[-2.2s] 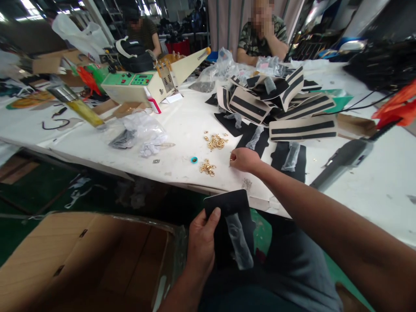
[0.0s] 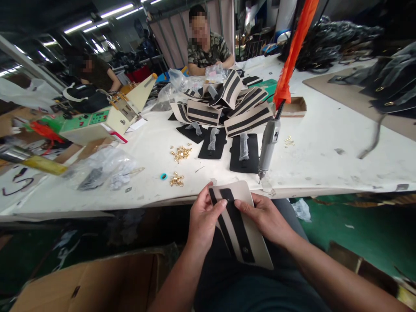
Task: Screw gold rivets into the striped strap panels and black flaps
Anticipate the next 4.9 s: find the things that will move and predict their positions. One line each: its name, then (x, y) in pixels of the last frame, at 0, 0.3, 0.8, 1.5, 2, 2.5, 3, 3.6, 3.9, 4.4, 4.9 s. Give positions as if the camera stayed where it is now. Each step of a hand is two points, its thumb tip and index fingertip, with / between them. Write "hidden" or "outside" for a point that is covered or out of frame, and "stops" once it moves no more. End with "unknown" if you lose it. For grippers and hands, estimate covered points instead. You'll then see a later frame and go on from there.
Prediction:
black flap with striped beige back: (240, 225) (236, 217) (230, 214) (230, 214) (227, 202) (229, 200) (229, 201) (229, 199) (229, 200) (231, 212) (230, 216)
left hand: (225, 199)/(211, 183) (226, 193)/(221, 184) (224, 187)/(222, 179) (225, 184)/(227, 179) (225, 184)/(225, 179) (225, 184)/(225, 179) (226, 184)/(225, 179) (226, 184)/(224, 179) (225, 184)/(224, 179) (225, 187)/(226, 181) (227, 190)/(227, 183)
right hand: (235, 202)/(234, 208) (232, 195)/(235, 201) (231, 185)/(235, 188) (231, 182)/(231, 183) (277, 161)/(273, 163) (300, 151)/(296, 149) (297, 153)/(294, 150) (294, 139)/(296, 144) (290, 139)/(295, 141) (294, 144)/(294, 145) (301, 141)/(302, 143)

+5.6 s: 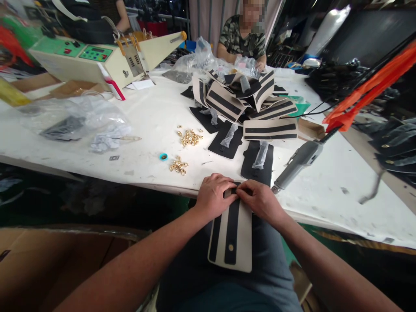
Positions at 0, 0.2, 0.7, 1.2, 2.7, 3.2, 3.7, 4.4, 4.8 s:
black flap with striped beige back: (232, 228) (232, 229) (232, 228) (232, 226) (233, 229) (232, 229) (232, 228) (232, 230) (230, 210)
gray electric screwdriver: (298, 164) (298, 164) (298, 164) (298, 163) (273, 164) (271, 162) (268, 159) (267, 162) (303, 166)
left hand: (237, 195)/(236, 188) (237, 195)/(237, 187) (237, 195)/(237, 187) (237, 196)/(238, 188) (238, 196)/(237, 188) (239, 193)/(238, 190) (238, 192)/(238, 188) (235, 192)/(237, 187) (228, 190)/(229, 174)
right hand: (238, 190)/(238, 194) (238, 190)/(238, 193) (238, 189)/(238, 193) (290, 173)/(297, 171) (242, 167)/(246, 176) unknown

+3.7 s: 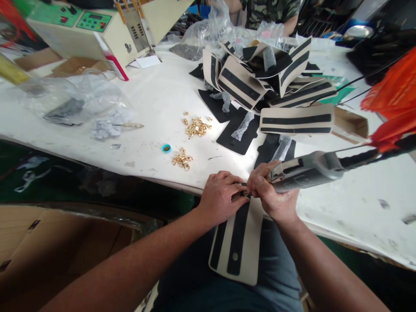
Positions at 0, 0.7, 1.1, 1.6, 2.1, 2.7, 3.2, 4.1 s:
black flap with striped beige back: (237, 237) (237, 239) (236, 215) (238, 227) (255, 238) (272, 252) (274, 268) (286, 304)
gray electric screwdriver: (302, 172) (302, 175) (357, 186) (397, 194) stops
gold rivet: hidden hidden hidden hidden hidden (275, 217) (287, 237) hidden
left hand: (248, 196)/(248, 192) (244, 195)/(247, 190) (235, 192)/(239, 175) (242, 194)/(239, 167) (254, 209)/(237, 185) (257, 227)/(247, 207) (273, 245)/(260, 219) (276, 241)/(264, 226)
right hand: (254, 174)/(260, 187) (251, 175)/(255, 177) (316, 162)/(292, 164) (327, 210)/(333, 191) (264, 249)/(260, 229) (314, 265)/(309, 245) (288, 243)/(287, 248) (318, 272)/(293, 261)

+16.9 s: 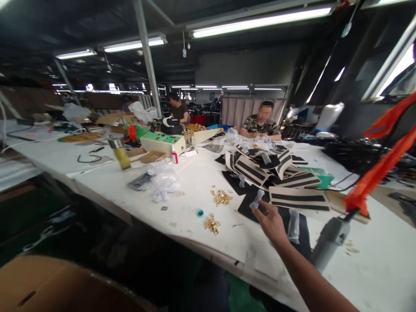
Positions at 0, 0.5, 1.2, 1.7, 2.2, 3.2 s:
black flap with striped beige back: (255, 204) (255, 223) outside outside outside outside
gold rivet: hidden hidden hidden (212, 218) (222, 225) (301, 306)
right hand: (255, 208)/(257, 204) (257, 214)/(257, 210) (227, 239)/(226, 241) (215, 219)/(212, 218) (222, 224)/(223, 229) outside

